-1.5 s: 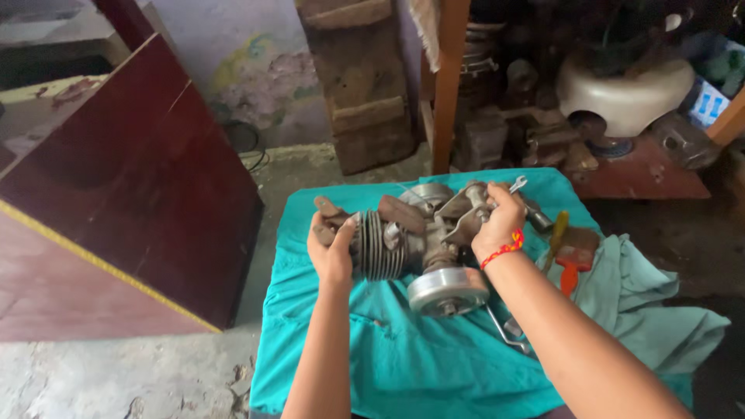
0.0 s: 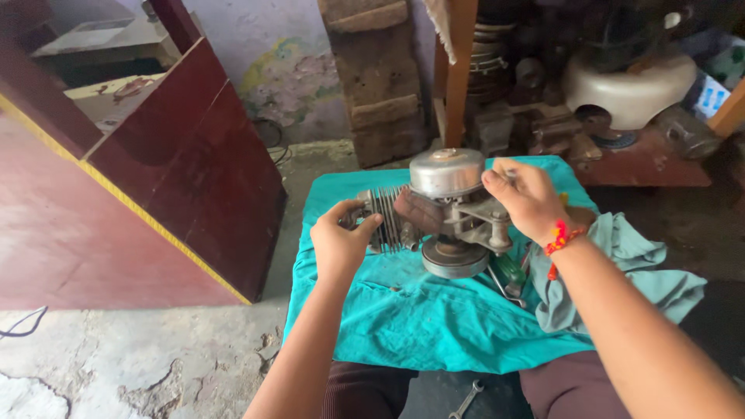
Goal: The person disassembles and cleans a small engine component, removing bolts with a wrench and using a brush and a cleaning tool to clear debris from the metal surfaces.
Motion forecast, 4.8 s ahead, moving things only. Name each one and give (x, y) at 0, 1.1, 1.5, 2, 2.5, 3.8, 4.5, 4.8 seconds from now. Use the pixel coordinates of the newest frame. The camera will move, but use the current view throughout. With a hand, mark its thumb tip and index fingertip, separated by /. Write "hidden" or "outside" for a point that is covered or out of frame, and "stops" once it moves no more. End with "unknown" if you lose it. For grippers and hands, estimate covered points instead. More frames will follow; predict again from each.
small steel wrench: (509, 176) (437, 195) (456, 203) (461, 200) (451, 194) (462, 191) (449, 203) hidden
brown piece of sandpaper: (419, 211) (420, 207) (425, 210) (424, 212) (431, 220) (452, 333) stops
left hand: (379, 218)/(360, 206) (379, 210)/(360, 202) (383, 213)/(365, 205) (387, 215)/(369, 203) (386, 212)/(370, 203) (392, 209)/(375, 200) stops
right hand: (484, 175)/(502, 193) (440, 190)/(428, 191) (454, 193)/(448, 200) (436, 212)/(432, 185) (440, 210)/(442, 198) (464, 194)/(447, 187) (443, 211)/(433, 202) (428, 215)/(423, 209)

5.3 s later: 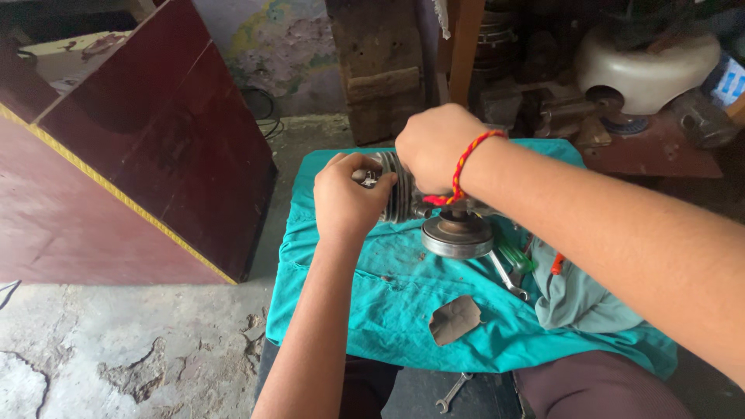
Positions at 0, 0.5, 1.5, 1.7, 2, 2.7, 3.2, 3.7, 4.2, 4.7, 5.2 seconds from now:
small finned metal engine: (431, 200) (428, 206) (436, 180) (431, 185) (426, 198) (420, 203) (419, 194) (425, 193) (430, 188) (429, 181) (411, 187)
left hand: (393, 179)/(375, 169) (393, 179)/(374, 171) (393, 170)/(376, 164) (396, 171)/(378, 166) (397, 173)/(379, 168) (393, 173)/(378, 166) (391, 175)/(375, 172) (394, 174)/(375, 172) (391, 177)/(373, 172) (389, 171)/(371, 175) (380, 169)/(348, 175)
right hand: (434, 175)/(433, 174) (426, 174)/(426, 173) (439, 209)/(450, 204) (441, 186)/(447, 185) (423, 175)/(426, 174) (417, 166)/(422, 167) (434, 181)/(434, 181) (439, 192)/(442, 189) (431, 195)/(444, 201) (470, 147)/(481, 155) (448, 116)/(440, 109)

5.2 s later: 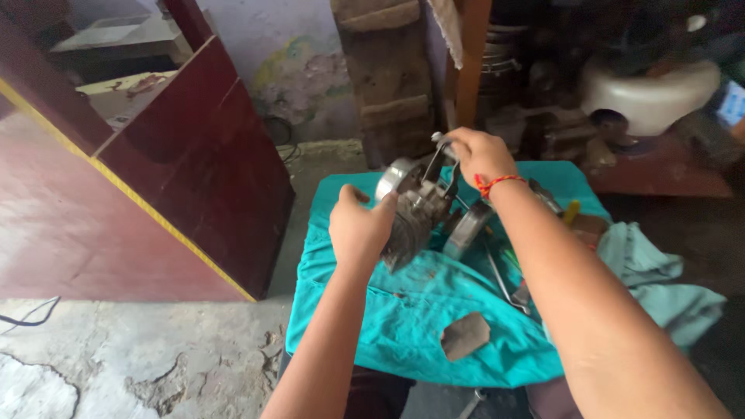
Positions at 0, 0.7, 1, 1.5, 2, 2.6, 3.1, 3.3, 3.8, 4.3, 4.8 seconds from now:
small finned metal engine: (421, 209) (418, 213) (423, 214) (430, 206) (433, 207) (424, 222) (426, 206) (432, 206) (444, 214) (442, 217) (446, 221)
small steel wrench: hidden (391, 264) (408, 224) (459, 121) (468, 175) (477, 229) (476, 212) (486, 207) (497, 210) (498, 214) (516, 222)
left hand: (392, 194)/(363, 200) (350, 217)/(359, 225) (373, 202)/(370, 223) (444, 205)/(404, 149) (424, 161)/(412, 138) (396, 246)/(371, 219) (403, 250)/(372, 202) (409, 247)/(375, 205) (426, 248)/(406, 213) (424, 282)/(402, 225) (422, 292)/(399, 228)
right hand: (454, 144)/(447, 137) (367, 277)/(376, 244) (399, 232)/(398, 219) (451, 127)/(438, 151) (478, 213)/(488, 210) (463, 240)/(489, 214) (471, 223)/(495, 222) (478, 220)/(505, 221) (485, 218)/(503, 202) (479, 219)/(503, 213) (518, 213)/(522, 212)

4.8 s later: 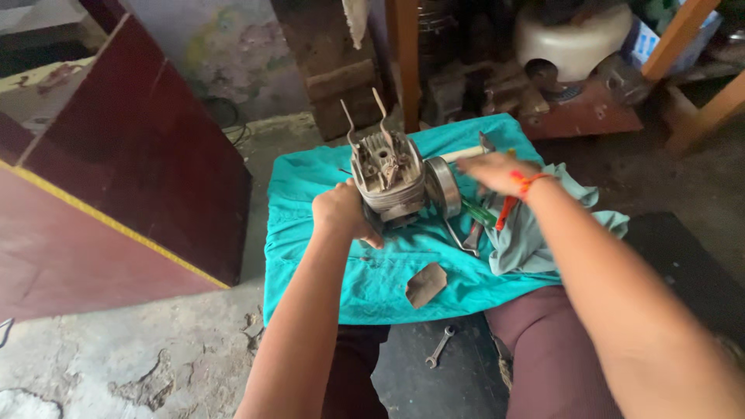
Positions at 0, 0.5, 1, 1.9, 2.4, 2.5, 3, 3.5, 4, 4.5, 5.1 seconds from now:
small steel wrench: (448, 171) (463, 177) stops
orange-handled paintbrush: (509, 207) (507, 201) (516, 140) (381, 94) (377, 69) (371, 86) (377, 90) (372, 109) (381, 106) (376, 105) (383, 104)
pale grey-green rag: (541, 233) (541, 233) (531, 212) (495, 218) stops
left hand: (377, 251)/(350, 194) (376, 252)/(349, 193) (375, 251)/(346, 195) (375, 250)/(344, 193) (375, 251)/(345, 193) (375, 250)/(344, 192) (375, 251)/(345, 194) (382, 223)/(343, 173) (403, 173)/(342, 113) (396, 163)/(340, 117) (397, 167)/(344, 122)
right hand: (460, 167)/(466, 166) (524, 206)/(502, 194) (532, 138)/(539, 131) (391, 70)/(414, 50) (379, 53)/(390, 51) (376, 70)/(385, 65) (376, 76)/(372, 67) (370, 105)/(368, 105) (376, 104)/(374, 103) stops

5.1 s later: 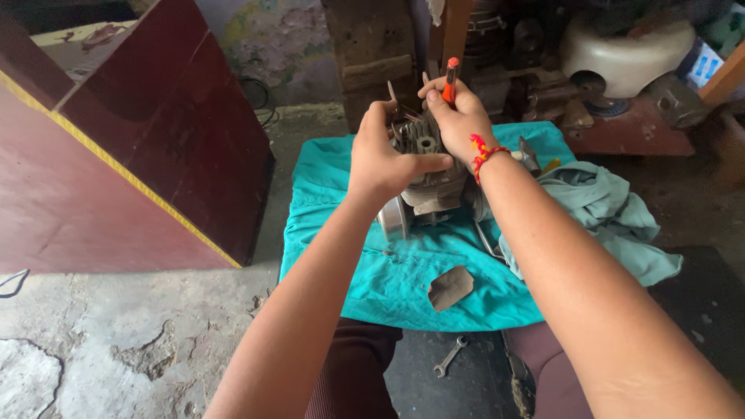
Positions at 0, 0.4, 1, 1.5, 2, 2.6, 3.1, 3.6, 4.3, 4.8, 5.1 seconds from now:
orange-handled paintbrush: (449, 93) (449, 97) (449, 98) (447, 96) (446, 96) (449, 99) (453, 77) (468, 60) (500, 94) (484, 84) (481, 83)
left hand: (447, 163)/(397, 110) (448, 164)/(397, 112) (444, 162)/(395, 116) (447, 162)/(398, 116) (446, 165)/(399, 115) (412, 98)/(393, 111) (404, 104)/(404, 123) stops
right hand: (429, 94)/(423, 96) (431, 98)/(425, 100) (431, 99)/(424, 101) (425, 95)/(421, 99) (428, 96)/(422, 100) (431, 99)/(425, 103) (436, 69)/(441, 58) (458, 22)/(463, 26) (484, 75)/(480, 82) (473, 62)/(474, 70) (473, 56)/(475, 61)

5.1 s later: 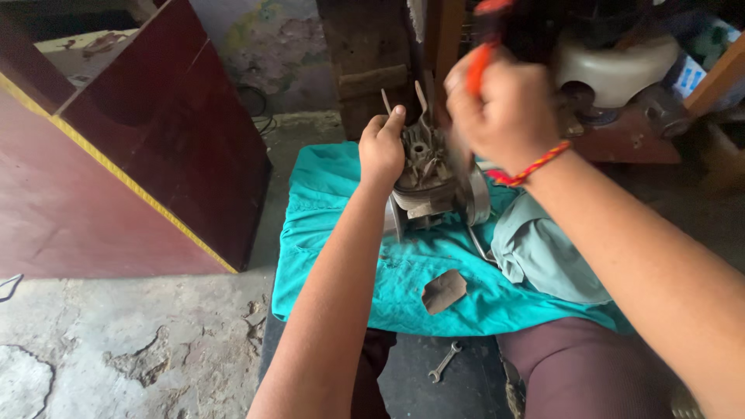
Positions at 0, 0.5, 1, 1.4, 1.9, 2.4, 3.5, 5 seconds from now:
orange-handled paintbrush: (474, 87) (470, 71) (461, 74) (470, 63) (466, 68) (518, 144) (533, 161) (527, 167)
left hand: (398, 106)/(400, 123) (397, 123)/(399, 124) (396, 122)/(399, 124) (396, 123)/(399, 126) (395, 120)/(399, 123) (398, 120)/(402, 122) stops
right hand: (466, 62)/(468, 67) (454, 49)/(458, 56) (450, 48)/(452, 51) (455, 31)/(456, 50) (449, 37)/(452, 45) (492, 122)/(485, 121) (533, 144)/(519, 144) (516, 149)/(507, 152)

